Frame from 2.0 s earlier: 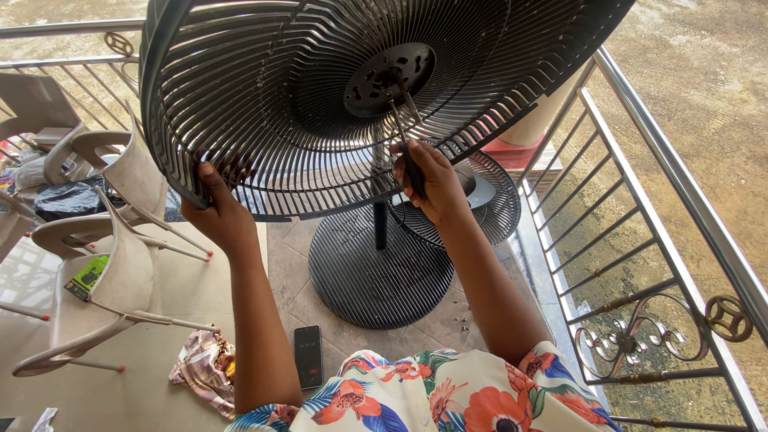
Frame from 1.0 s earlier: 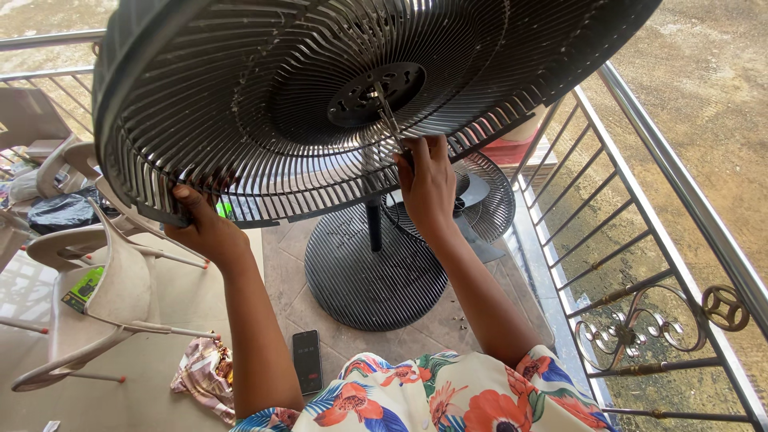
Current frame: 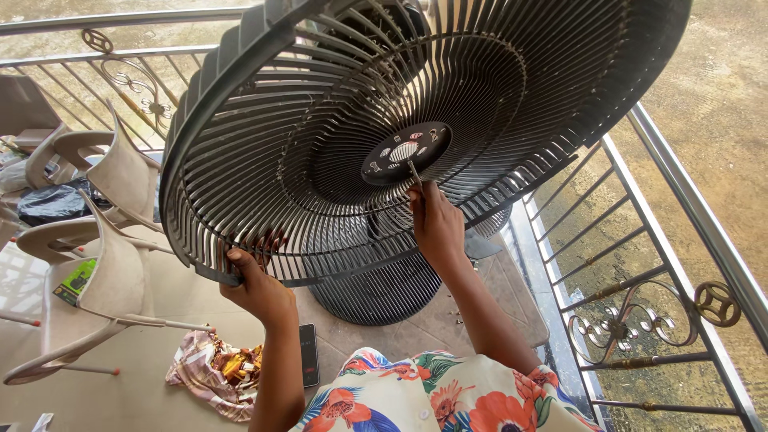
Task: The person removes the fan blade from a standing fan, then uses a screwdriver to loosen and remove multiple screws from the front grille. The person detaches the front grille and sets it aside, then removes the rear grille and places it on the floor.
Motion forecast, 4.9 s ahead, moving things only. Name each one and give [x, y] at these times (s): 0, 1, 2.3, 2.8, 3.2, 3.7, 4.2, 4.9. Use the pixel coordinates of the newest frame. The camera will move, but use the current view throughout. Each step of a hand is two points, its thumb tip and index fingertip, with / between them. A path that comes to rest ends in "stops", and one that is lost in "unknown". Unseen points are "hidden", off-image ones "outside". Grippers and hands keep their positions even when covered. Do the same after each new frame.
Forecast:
black rear fan grille: [406, 152] [391, 135] [522, 185] [625, 252] [493, 167] [447, 174] [442, 180] [450, 177]
black-handled screwdriver: [418, 182] [419, 163] [681, 347] [766, 429] [650, 383] [514, 321] [478, 301] [509, 316]
left hand: [230, 249]/[253, 265] [212, 259]/[224, 229] [312, 246]/[320, 228] [471, 236]/[476, 230] [425, 214]/[418, 210] [405, 217]/[393, 216] [402, 220]/[393, 220] [413, 219]/[402, 221]
right hand: [413, 194]/[417, 190] [411, 160]/[418, 157] [672, 318]/[664, 319] outside [643, 359]/[642, 357] [504, 316]/[502, 314] [473, 306]/[472, 303] [506, 306]/[508, 310]

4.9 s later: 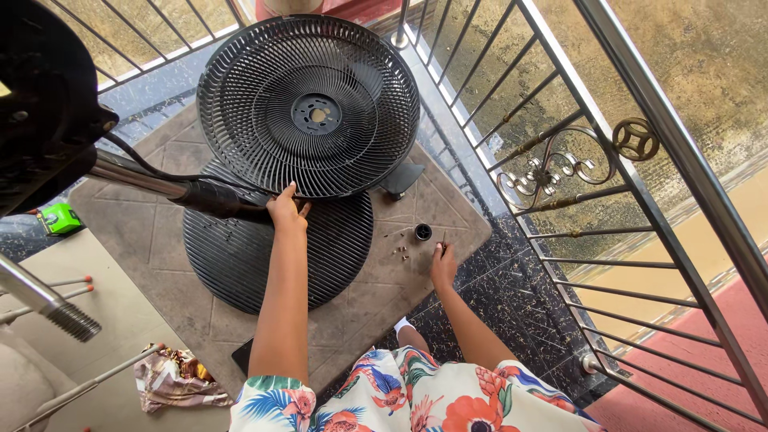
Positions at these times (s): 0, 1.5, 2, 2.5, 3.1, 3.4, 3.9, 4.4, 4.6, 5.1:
black rear fan grille: [313, 113] [316, 141] [320, 144] [333, 178] stops
black-handled screwdriver: [442, 250] hidden hidden hidden [457, 287] [425, 309] [426, 304] [428, 291] [415, 299] [240, 334]
black motor head of the standing fan: [38, 108] [38, 108] [38, 108] [38, 108] [38, 108] [38, 108] outside outside outside outside
left hand: [292, 187]/[281, 190] [233, 248]/[204, 247] [196, 217]/[131, 201] [162, 266]/[125, 245] outside outside outside unknown
right hand: [436, 241]/[439, 241] [401, 163]/[405, 177] [398, 166]/[426, 162] [421, 168]/[440, 158] [454, 263]/[440, 257] [421, 287]/[397, 284] [419, 280]/[397, 278] [421, 269]/[397, 267] [404, 275]/[379, 272] [176, 368]/[150, 297]

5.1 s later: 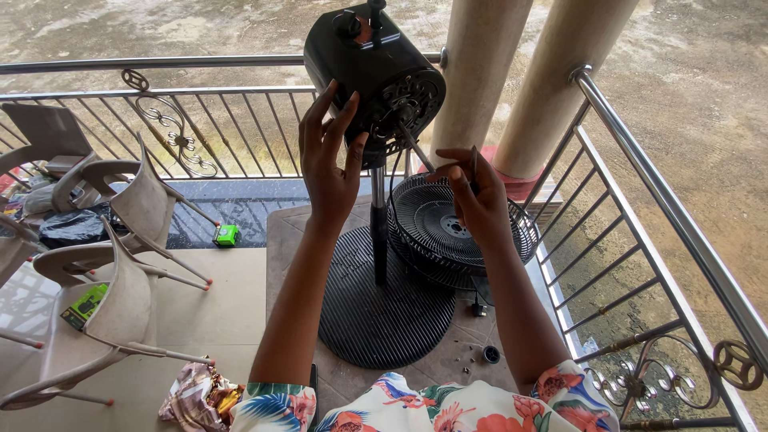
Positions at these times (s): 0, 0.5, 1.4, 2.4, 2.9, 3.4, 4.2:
black-handled screwdriver: [472, 178] [455, 163] [438, 116] [441, 105] [470, 153] [420, 183] [447, 178]
left hand: [365, 132]/[353, 100] [342, 136]/[322, 104] [353, 138]/[347, 119] [383, 160]/[313, 110] [353, 125]/[303, 64] [364, 123]/[322, 84] [335, 117]/[305, 79]
right hand: [456, 169]/[442, 158] [428, 155]/[427, 137] [402, 115]/[414, 85] [417, 110]/[424, 88] [438, 151]/[442, 137] [406, 159]/[382, 166] [441, 144]/[431, 166]

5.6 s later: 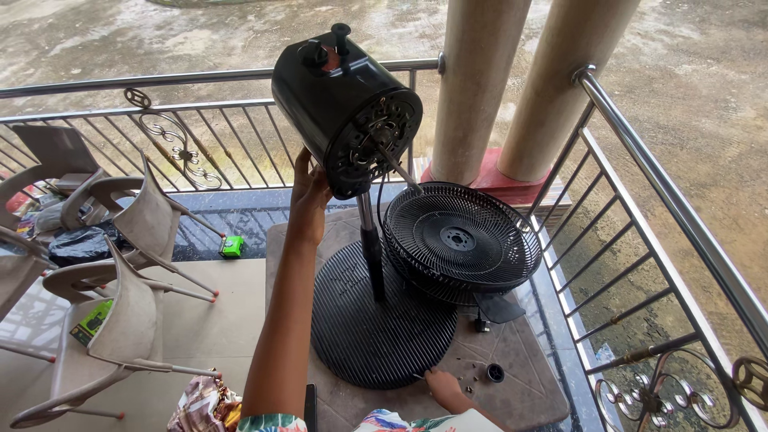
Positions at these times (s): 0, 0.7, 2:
black-handled screwdriver: [422, 378] [430, 377] [425, 418]
left hand: [319, 169]/[313, 142] [346, 196]/[329, 170] [245, 409]/[250, 393]
right hand: [428, 380]/[425, 374] [439, 371]/[435, 366] [386, 147]/[371, 169]

